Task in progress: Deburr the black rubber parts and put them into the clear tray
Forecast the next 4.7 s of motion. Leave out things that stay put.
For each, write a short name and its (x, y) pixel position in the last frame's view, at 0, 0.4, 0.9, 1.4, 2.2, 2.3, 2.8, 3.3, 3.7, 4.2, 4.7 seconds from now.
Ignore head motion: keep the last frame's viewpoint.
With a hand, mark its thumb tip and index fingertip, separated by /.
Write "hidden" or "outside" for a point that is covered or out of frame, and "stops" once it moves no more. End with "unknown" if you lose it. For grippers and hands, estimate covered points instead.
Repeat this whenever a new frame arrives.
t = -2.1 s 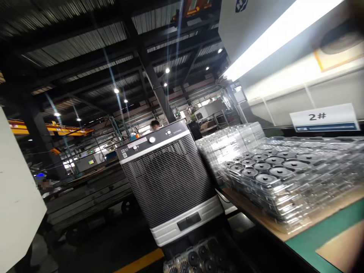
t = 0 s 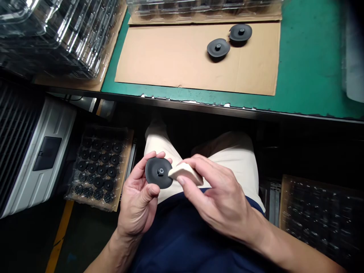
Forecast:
black oval rubber part: (159, 172) (160, 170) (169, 173) (168, 177) (175, 190) (173, 177) (168, 171) (171, 193) (168, 180) (169, 195) (162, 169)
cream deburring block: (185, 174) (184, 169) (191, 174) (191, 184) (185, 178) (193, 172) (190, 174) (177, 184) (184, 173) (171, 190) (179, 179)
left hand: (159, 182)/(154, 153) (156, 179)/(154, 152) (164, 180)/(162, 152) (154, 163)/(166, 157) (164, 169)/(178, 162) (159, 167)/(171, 157) (157, 165)/(164, 152) (161, 170)/(175, 165) (160, 173)/(167, 160) (161, 172)/(174, 168) (169, 186)/(151, 157)
right hand: (183, 177)/(181, 178) (184, 171)/(181, 174) (192, 178)/(186, 181) (189, 179)/(187, 184) (194, 180)/(183, 175) (194, 178)/(187, 179) (188, 174)/(188, 180) (185, 186)/(177, 184) (185, 175)/(185, 181) (178, 188)/(172, 187) (178, 178)/(185, 190)

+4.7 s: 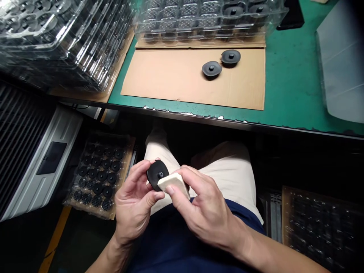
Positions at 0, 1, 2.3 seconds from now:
black oval rubber part: (158, 174) (169, 181) (174, 179)
cream deburring block: (173, 184) hidden (190, 194)
left hand: (164, 191)/(149, 163) (163, 173)/(166, 160) (186, 179)/(175, 157)
right hand: (172, 183)/(178, 195) (179, 179)/(181, 193) (188, 172)/(181, 187)

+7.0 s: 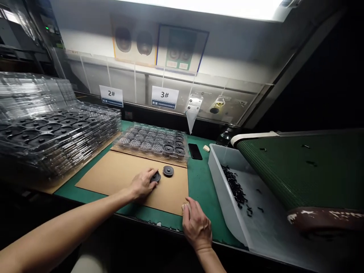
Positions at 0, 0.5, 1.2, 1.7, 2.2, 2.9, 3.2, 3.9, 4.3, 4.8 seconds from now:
black oval rubber part: (155, 178) outside outside outside outside outside outside outside outside outside
cream deburring block: (184, 207) (173, 231) outside outside outside outside outside outside outside outside
left hand: (157, 183)/(160, 171) outside/(121, 253) outside outside outside outside outside outside outside outside
right hand: (188, 205)/(186, 199) (175, 231)/(170, 227) outside outside outside outside outside outside outside outside

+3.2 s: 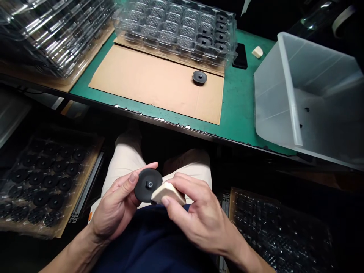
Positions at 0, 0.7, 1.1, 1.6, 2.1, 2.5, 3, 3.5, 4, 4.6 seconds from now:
black oval rubber part: (148, 185) (150, 184) (148, 178) (147, 172) (146, 199) (145, 178) (143, 196) (137, 170) (147, 189) (153, 175)
cream deburring block: (168, 193) (171, 187) (168, 185) (165, 180) (151, 192) (163, 175) (145, 191) (157, 180) (154, 174) (165, 194)
left hand: (138, 170)/(152, 164) (143, 170)/(155, 164) (142, 172)/(150, 158) (145, 175)/(145, 154) (144, 173)/(160, 174) (140, 173)/(147, 160) (140, 171)/(157, 173) (140, 181)/(133, 152) (137, 183)/(147, 165) (155, 173)/(157, 153)
right hand: (166, 192)/(169, 201) (172, 186)/(172, 197) (169, 184)/(167, 193) (166, 179)/(165, 189) (161, 190)/(150, 185) (161, 175)/(163, 185) (155, 190)/(144, 186) (154, 178)/(159, 190) (160, 176)/(150, 168) (163, 173)/(167, 191)

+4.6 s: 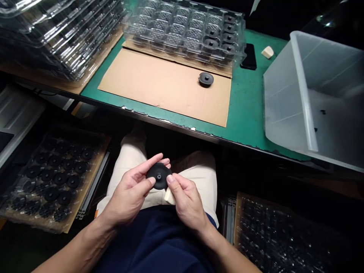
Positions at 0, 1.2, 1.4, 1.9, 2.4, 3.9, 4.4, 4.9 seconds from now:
black oval rubber part: (159, 177) (160, 183) (159, 183) (162, 188) (168, 183) hidden (186, 48) (217, 19)
cream deburring block: (169, 196) (168, 206) (163, 212) (173, 207) (188, 201) (169, 107) hidden hidden
left hand: (160, 175)/(162, 155) (169, 187)/(167, 161) (167, 180)/(167, 167) (166, 176)/(169, 173) (152, 178)/(165, 163) unknown
right hand: (168, 174)/(172, 193) (175, 183)/(168, 199) (169, 190)/(167, 206) (173, 182)/(174, 203) (179, 176)/(177, 195) (167, 112)/(167, 94) (155, 88)/(151, 80) (155, 88)/(153, 84)

